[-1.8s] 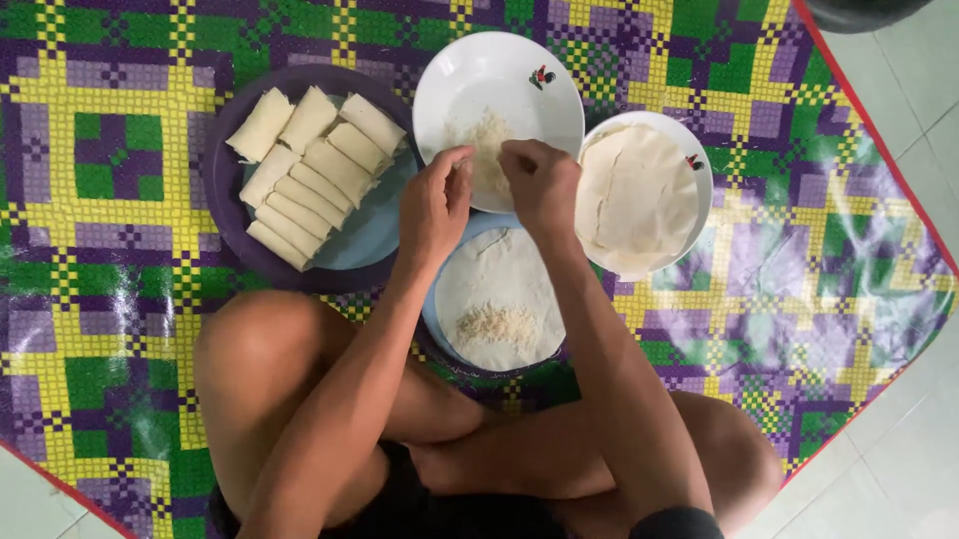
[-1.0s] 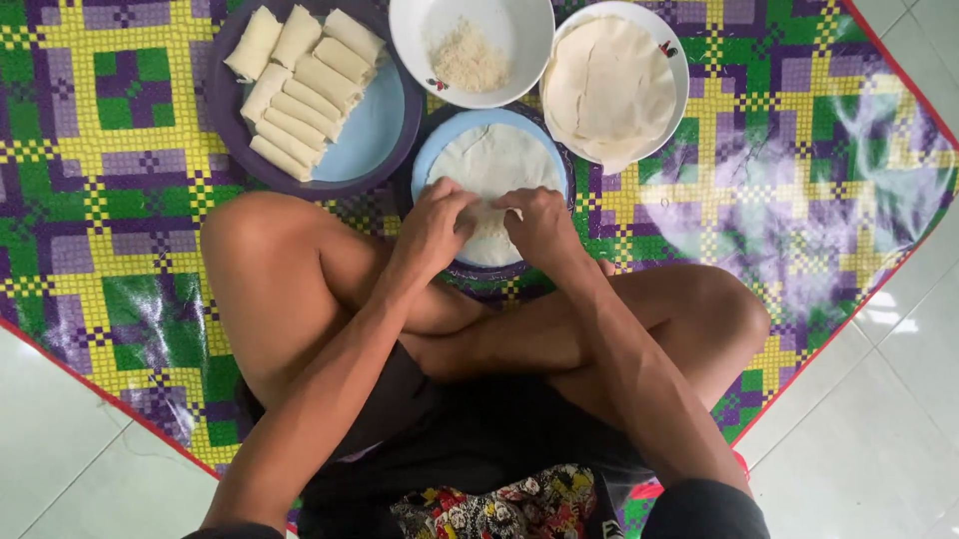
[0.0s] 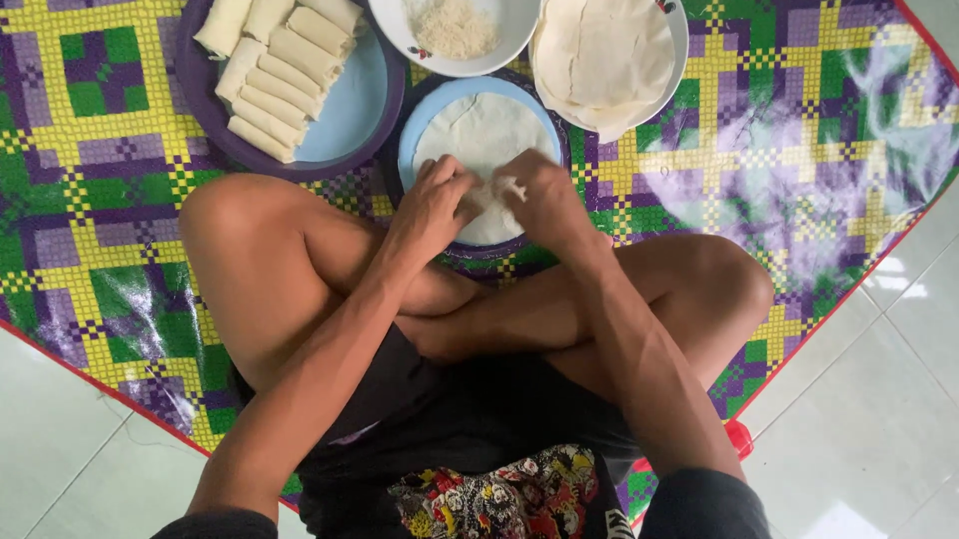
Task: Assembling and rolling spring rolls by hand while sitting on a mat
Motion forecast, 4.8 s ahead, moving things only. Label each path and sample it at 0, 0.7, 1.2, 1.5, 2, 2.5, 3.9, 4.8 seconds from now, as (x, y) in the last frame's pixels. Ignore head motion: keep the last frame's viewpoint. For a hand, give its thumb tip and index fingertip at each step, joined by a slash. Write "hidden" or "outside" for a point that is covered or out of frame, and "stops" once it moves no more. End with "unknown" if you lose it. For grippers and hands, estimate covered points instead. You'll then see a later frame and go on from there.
spring roll wrapper with filling: (484, 165) (484, 163) (479, 156) (480, 166) (474, 165) (474, 164) (461, 165) (462, 163)
left hand: (476, 205)/(470, 194) (496, 221)/(478, 205) (473, 206)/(466, 205) (441, 184)/(438, 172) (421, 177)/(401, 163) (419, 176)/(406, 151) (443, 173)/(416, 129) (431, 158)/(420, 142)
right hand: (505, 186)/(494, 171) (550, 200)/(553, 189) (544, 183)/(544, 176) (556, 184)/(558, 177) (544, 187)/(545, 178) (537, 180)/(541, 175) (483, 189)/(506, 157) (500, 180)/(490, 161)

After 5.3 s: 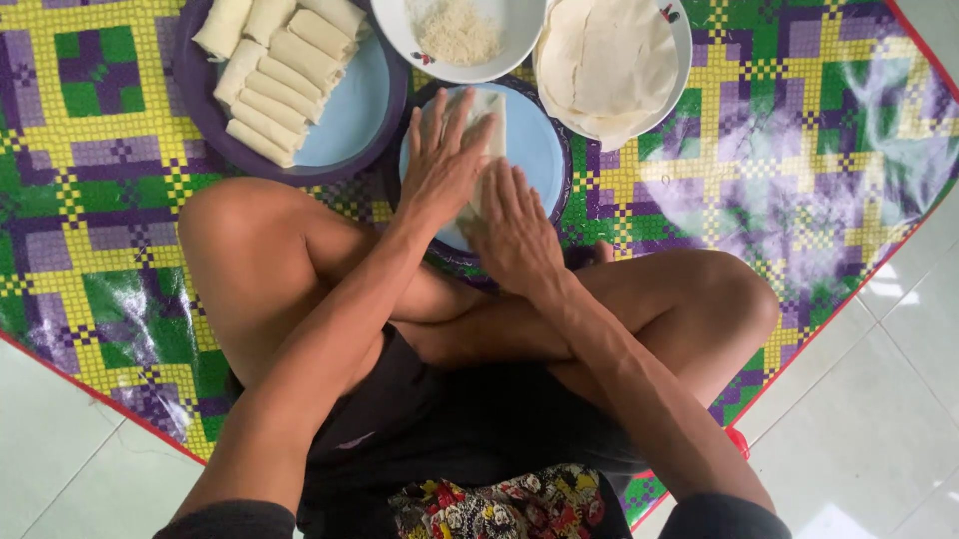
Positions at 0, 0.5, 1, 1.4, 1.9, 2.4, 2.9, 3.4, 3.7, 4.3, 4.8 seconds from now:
spring roll wrapper with filling: (474, 162) (471, 167) (467, 165) (453, 164) (452, 164) (474, 169) (480, 143) (485, 162) (485, 160) (481, 162) (476, 161)
left hand: (487, 158)/(489, 118) (489, 154)/(490, 103) (432, 129)/(433, 98) (431, 175)/(403, 149) (428, 171)/(398, 160) (447, 167)/(442, 157) (498, 183)/(491, 181) (489, 157)/(486, 117) (489, 165)/(487, 114) (486, 174)/(485, 125) (496, 222)/(452, 170)
right hand: (465, 225)/(492, 170) (465, 243)/(488, 174) (466, 205)/(496, 148) (450, 201)/(480, 148) (448, 203)/(481, 148) (495, 183)/(479, 165) (493, 158)/(486, 151) (503, 158)/(505, 159) (502, 159)/(504, 150) (511, 151)/(508, 153) (499, 168)/(499, 152)

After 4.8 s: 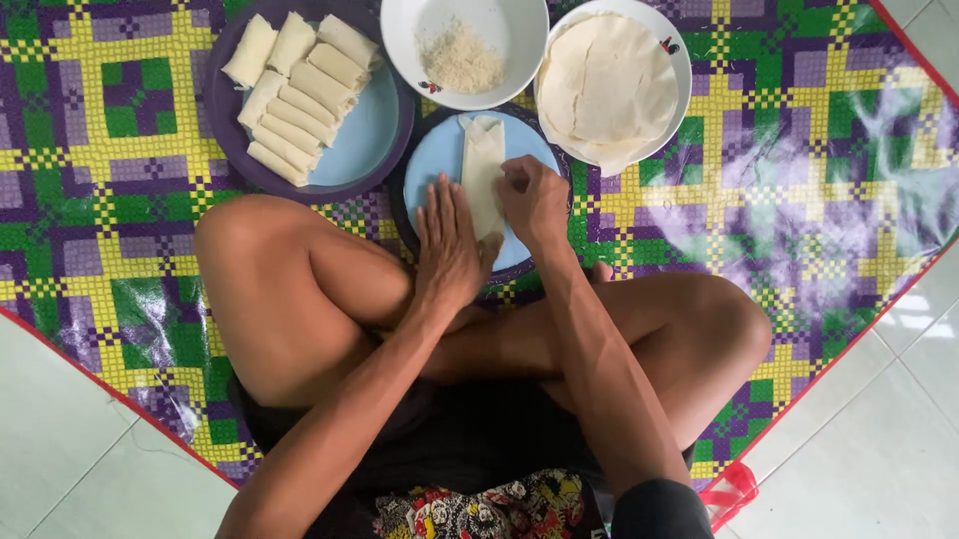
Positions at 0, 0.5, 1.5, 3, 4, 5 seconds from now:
left hand: (501, 237)/(460, 187) (471, 242)/(466, 239) (477, 189)/(466, 160) (461, 147)/(447, 146) (459, 144)/(448, 139) (471, 242)/(466, 243)
right hand: (504, 186)/(505, 171) (507, 185)/(505, 169) (496, 186)/(496, 173) (486, 195)/(496, 178) (486, 199)/(493, 174) (510, 241)/(497, 235)

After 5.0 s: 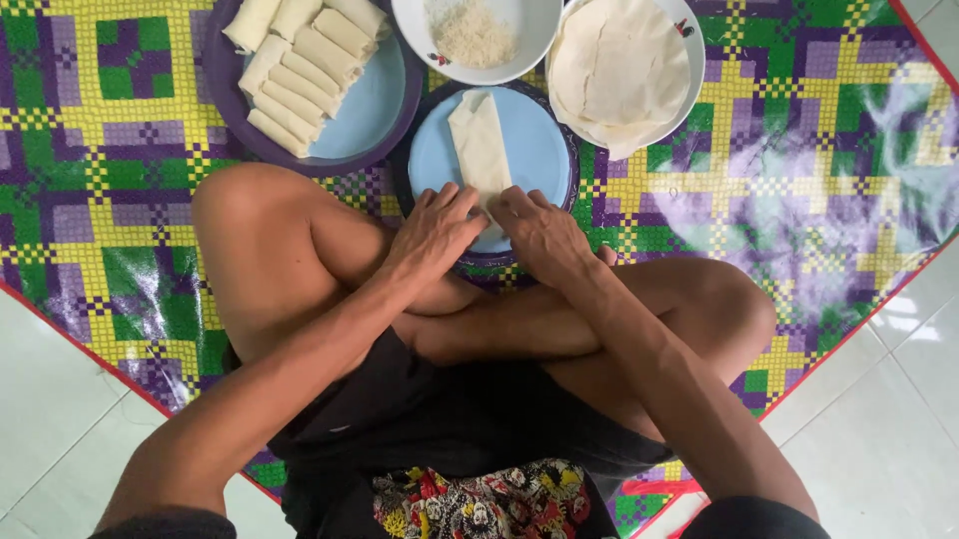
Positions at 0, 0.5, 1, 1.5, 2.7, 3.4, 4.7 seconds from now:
left hand: (475, 224)/(471, 224) (473, 228)/(470, 218) (475, 194)/(475, 194) (480, 193)/(468, 199) (482, 178)/(478, 174) (479, 164)/(485, 153) (486, 197)/(482, 162)
right hand: (516, 224)/(503, 217) (508, 222)/(504, 222) (502, 204)/(498, 203) (497, 207)/(501, 209) (516, 179)/(504, 180) (505, 178)/(498, 180) (505, 185)/(497, 167)

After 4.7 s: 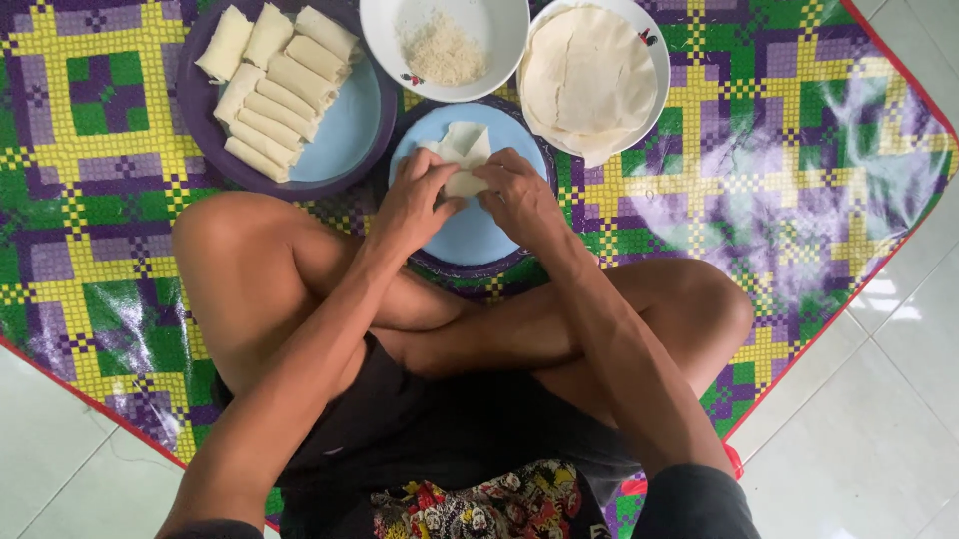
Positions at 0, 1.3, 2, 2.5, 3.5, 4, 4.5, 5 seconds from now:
spring roll wrapper with filling: (465, 165) (461, 177) (463, 173) (458, 168) (460, 173) (448, 177) (347, 134) (334, 150)
left hand: (464, 204)/(457, 170) (438, 166)/(434, 158) (442, 182)/(448, 166) (453, 171)/(439, 159) (434, 161)/(439, 148) (437, 196)/(427, 166) (330, 152)/(326, 136) (314, 160)/(298, 140)
right hand: (482, 192)/(473, 174) (480, 189)/(469, 180) (477, 198)/(473, 172) (476, 185)/(467, 159) (464, 189)/(476, 156) (453, 183)/(465, 157) (352, 120)/(353, 109) (329, 135)/(327, 123)

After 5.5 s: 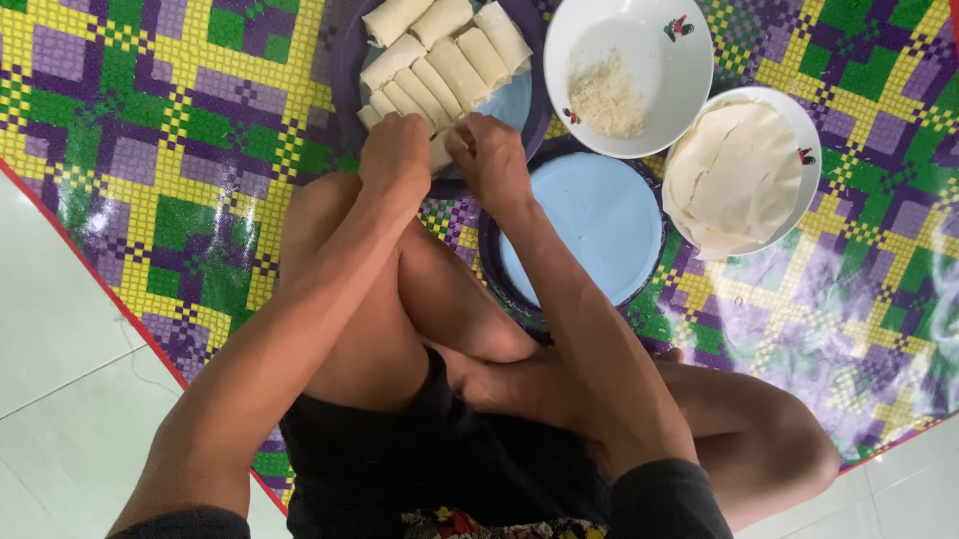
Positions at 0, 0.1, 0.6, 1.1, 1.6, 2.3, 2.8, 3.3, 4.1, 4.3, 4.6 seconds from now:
spring roll wrapper with filling: (441, 150) (439, 150) (443, 144) (451, 143) (477, 188) stops
left hand: (410, 147)/(412, 139) (407, 146)/(408, 139) (421, 138)/(418, 128) (427, 145)/(422, 134) (606, 263)/(586, 207) (619, 266)/(628, 224) (539, 243)/(544, 239) (524, 244)/(520, 245) (547, 242)/(540, 240) (595, 236)/(590, 232) (653, 226)/(653, 223)
right hand: (448, 140)/(458, 135) (448, 139)/(457, 130) (452, 133)/(458, 145) (486, 148)/(478, 135) (635, 293)/(636, 276) (657, 294)/(636, 278) (601, 274)/(605, 249) (584, 291)/(617, 267) (605, 289)/(602, 283) (718, 244)/(722, 228) (711, 237)/(706, 236)

